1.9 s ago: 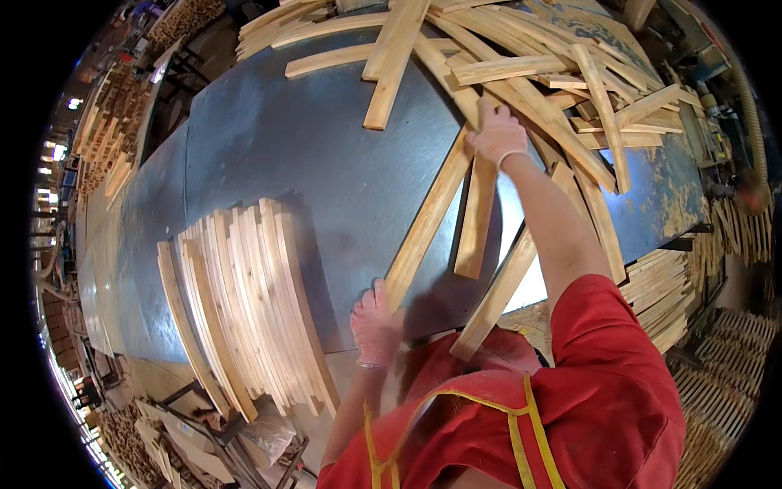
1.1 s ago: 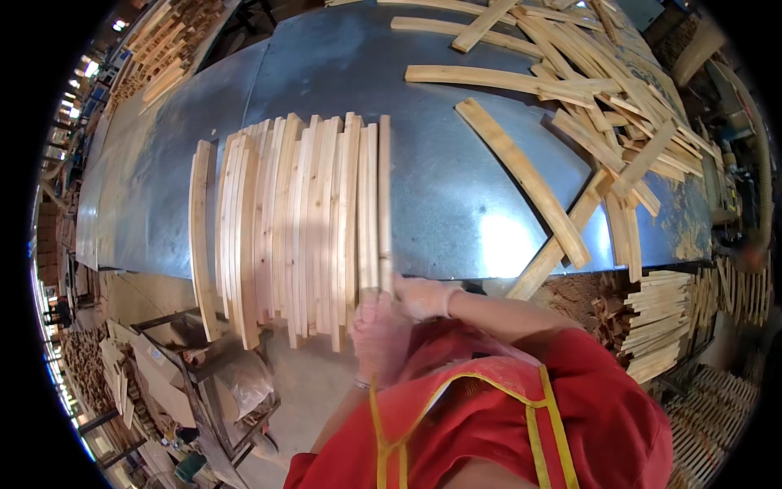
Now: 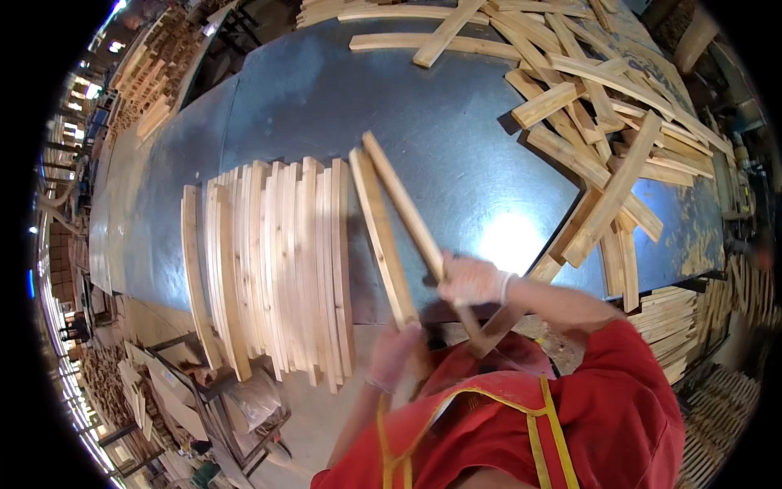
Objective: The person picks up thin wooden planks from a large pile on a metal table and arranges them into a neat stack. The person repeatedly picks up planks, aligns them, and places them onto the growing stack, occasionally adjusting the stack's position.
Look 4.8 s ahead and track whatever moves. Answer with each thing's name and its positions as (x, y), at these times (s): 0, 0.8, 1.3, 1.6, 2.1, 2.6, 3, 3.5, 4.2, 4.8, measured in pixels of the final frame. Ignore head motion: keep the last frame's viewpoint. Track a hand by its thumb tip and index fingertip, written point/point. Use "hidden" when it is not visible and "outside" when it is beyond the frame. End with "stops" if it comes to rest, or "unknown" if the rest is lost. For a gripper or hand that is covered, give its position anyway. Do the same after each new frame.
thin wooden plank: (615, 189) (563, 265) (480, 232) (423, 260) (401, 301) hidden hidden hidden hidden hidden
pair of wooden planks: (593, 177) (593, 177) (547, 177) (456, 251) (436, 274) (377, 233) (378, 241) (383, 255) hidden hidden
pair of wooden planks: hidden hidden hidden hidden (646, 150) (646, 150) (513, 133) (443, 260) (382, 243) (379, 244)
curved wooden plank: (628, 251) (628, 251) (628, 251) (628, 251) (628, 251) (628, 251) (628, 251) (628, 251) (628, 251) (588, 220)
left hand: (419, 324)/(413, 317) (434, 338)/(413, 298) (445, 332)/(441, 300) (436, 359)/(418, 319) (416, 393)/(402, 362) (390, 328)/(355, 297) (381, 325)/(360, 304) (457, 338)/(450, 303) (397, 334)/(362, 300) (391, 332)/(367, 307)
right hand: (442, 290)/(451, 263) (515, 286)/(537, 253) (556, 211)/(565, 171) (441, 278)/(440, 263) (420, 316)/(435, 289) (412, 240)/(423, 224) (519, 142)/(502, 123) (433, 251)/(462, 232) (408, 280)/(412, 243) (577, 199)/(579, 185)

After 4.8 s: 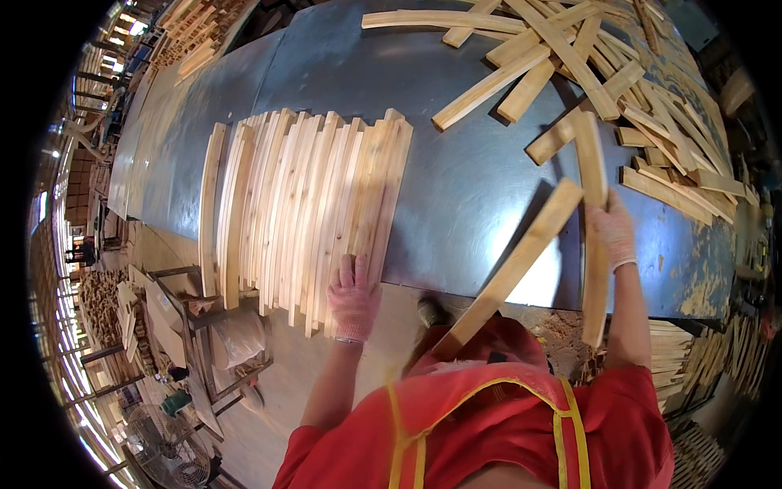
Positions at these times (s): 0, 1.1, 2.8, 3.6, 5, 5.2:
thin wooden plank: (513, 267) (417, 236) hidden hidden hidden hidden
curved wooden plank: (595, 226) (443, 250) hidden hidden hidden hidden
thin wooden plank: hidden (636, 202) (645, 195) (559, 222) hidden hidden
thin wooden plank: hidden hidden hidden hidden (297, 178) (242, 182)
left hand: (376, 289)/(359, 258) (421, 310)/(408, 289) (429, 295)/(417, 258) (502, 308)/(498, 287) (277, 258)/(271, 251) (245, 262)/(228, 256)
right hand: (588, 202)/(594, 190) (436, 244)/(466, 210) (584, 202)/(598, 196) (647, 201)/(643, 171) (424, 237)/(394, 197) (456, 270)/(446, 237)

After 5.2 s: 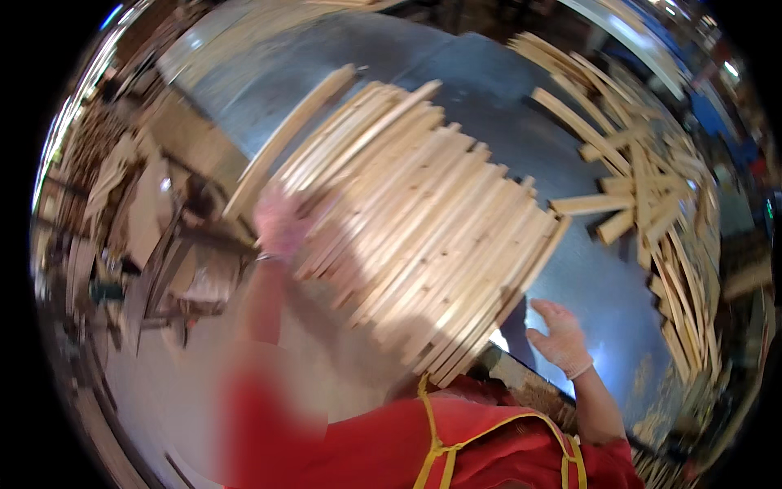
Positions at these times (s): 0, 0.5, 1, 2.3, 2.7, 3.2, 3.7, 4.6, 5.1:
thin wooden plank: (645, 206) (645, 206) (595, 250) hidden hidden hidden hidden hidden hidden
thin wooden plank: (664, 231) (664, 231) (614, 275) hidden hidden hidden hidden hidden hidden
bundle of aligned wooden planks: hidden hidden hidden (485, 302) (518, 296) (534, 292) (622, 191) (493, 290) (499, 283)
left hand: (308, 216)/(294, 197) (376, 232)/(370, 190) (573, 343)/(571, 295) (364, 330)/(355, 326) (458, 358)/(442, 348) (524, 278)/(491, 256) (568, 250)/(536, 168) (397, 263)/(402, 233) (327, 205)/(301, 164)
right hand: (531, 331)/(533, 302) (651, 242)/(645, 249) (613, 306)/(609, 292) (528, 303)/(532, 295) (570, 289)/(579, 278) (567, 274)/(569, 271) (649, 268)/(670, 241) (523, 327)/(544, 304) (524, 332)/(531, 328)

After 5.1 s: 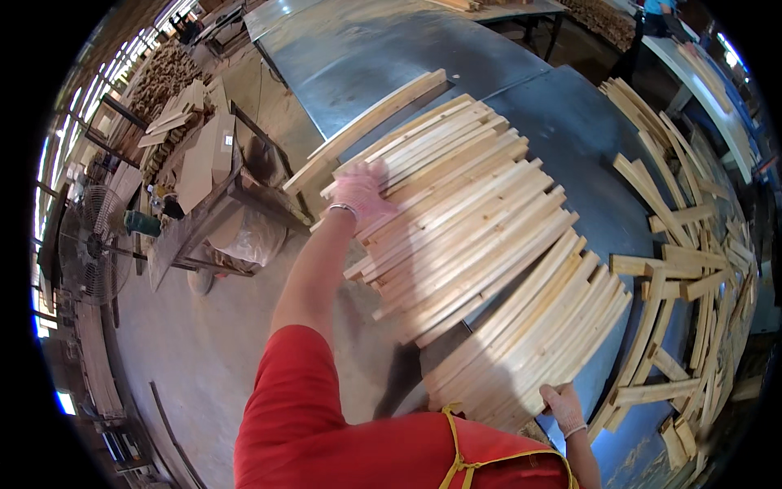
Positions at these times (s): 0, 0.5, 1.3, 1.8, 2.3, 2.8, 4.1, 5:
bundle of aligned wooden planks: (538, 336) (546, 338) (526, 336) (538, 339) (530, 341) (536, 341) (540, 313) (445, 160)
curved wooden plank: (363, 125) (382, 114) (423, 180) (405, 193) (405, 193) (405, 193) hidden hidden
left hand: (396, 210)/(379, 160) (345, 151)/(335, 144) (395, 252)/(394, 214) (490, 369)/(494, 328) (517, 334)/(500, 292) (513, 331)/(500, 289) (435, 232)/(435, 191) (365, 113)/(370, 89)
right hand: (544, 390)/(551, 386) (552, 405)/(553, 408) (566, 367)/(583, 355) (564, 251)/(583, 223) (575, 247)/(580, 231) (557, 248)/(557, 245) (551, 357)/(557, 347) (476, 208)/(494, 208)

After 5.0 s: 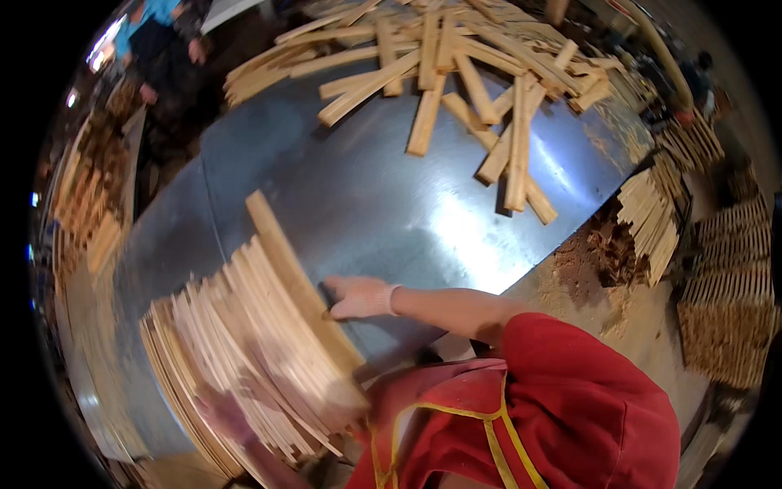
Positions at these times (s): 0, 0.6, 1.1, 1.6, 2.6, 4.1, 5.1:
bundle of aligned wooden planks: (287, 330) (298, 340) (298, 340) (298, 340) (305, 326) (308, 328) (309, 344)
pair of wooden planks: (517, 141) (508, 165) (382, 244) (396, 277) (323, 300) hidden hidden
thin wooden plank: (499, 156) (499, 156) (479, 181) (408, 266) (327, 295) hidden hidden
thin wooden plank: hidden hidden hidden hidden hidden (549, 144) (500, 179)
left hand: (223, 391)/(198, 383) (468, 293)/(436, 265) (413, 281)/(373, 275) (390, 328)/(368, 309) (282, 374)/(262, 368) (270, 355)/(251, 344) (485, 261)/(456, 239)
right hand: (343, 304)/(341, 280) (502, 164)/(491, 160) (463, 192)/(469, 160) (400, 278)/(405, 229) (244, 248)/(237, 237) (366, 373)/(359, 328) (551, 138)/(566, 140)

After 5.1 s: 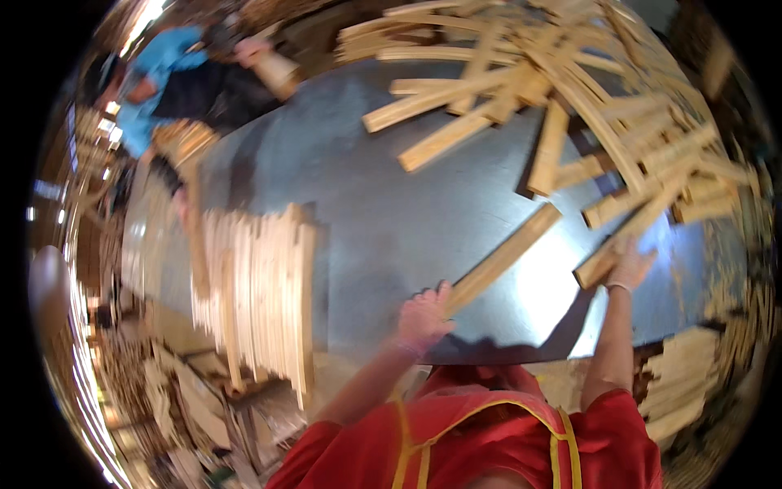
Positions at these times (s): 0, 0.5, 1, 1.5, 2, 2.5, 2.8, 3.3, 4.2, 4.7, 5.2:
thin wooden plank: (499, 260) (328, 290) (309, 312) hidden hidden hidden hidden hidden hidden hidden hidden
thin wooden plank: (635, 226) (467, 307) (409, 305) (318, 270) (317, 292) hidden hidden hidden hidden hidden hidden
pair of wooden planks: (641, 193) (641, 193) (641, 193) (573, 195) (504, 234) (351, 298) (317, 292) (325, 295) hidden hidden hidden
thin wooden plank: hidden hidden hidden hidden hidden (594, 224) (594, 224) (558, 229) (335, 287) (336, 279) hidden
thin wooden plank: hidden hidden hidden hidden hidden (593, 172) (593, 172) (593, 172) (509, 281) (364, 281) (344, 292)
thin wooden plank: hidden hidden hidden hidden hidden hidden hidden hidden (606, 168) (606, 168) (577, 198)
left hand: (450, 323)/(441, 286) (333, 349)/(318, 330) (375, 348)/(370, 328) (335, 320)/(314, 297) (478, 312)/(459, 269) (394, 340)/(371, 319) (335, 336)/(311, 315) (482, 302)/(472, 262) (361, 332)/(338, 315) (354, 337)/(342, 320) (479, 297)/(456, 259)
right hand: (622, 237)/(642, 249) (475, 310)/(474, 308) (422, 320)/(421, 321) (600, 186)/(601, 182) (493, 282)/(481, 270) (370, 294)/(371, 285) (467, 247)/(489, 223) (566, 225)/(567, 219) (508, 279)/(505, 271) (538, 230)/(537, 241) (557, 217)/(552, 215)

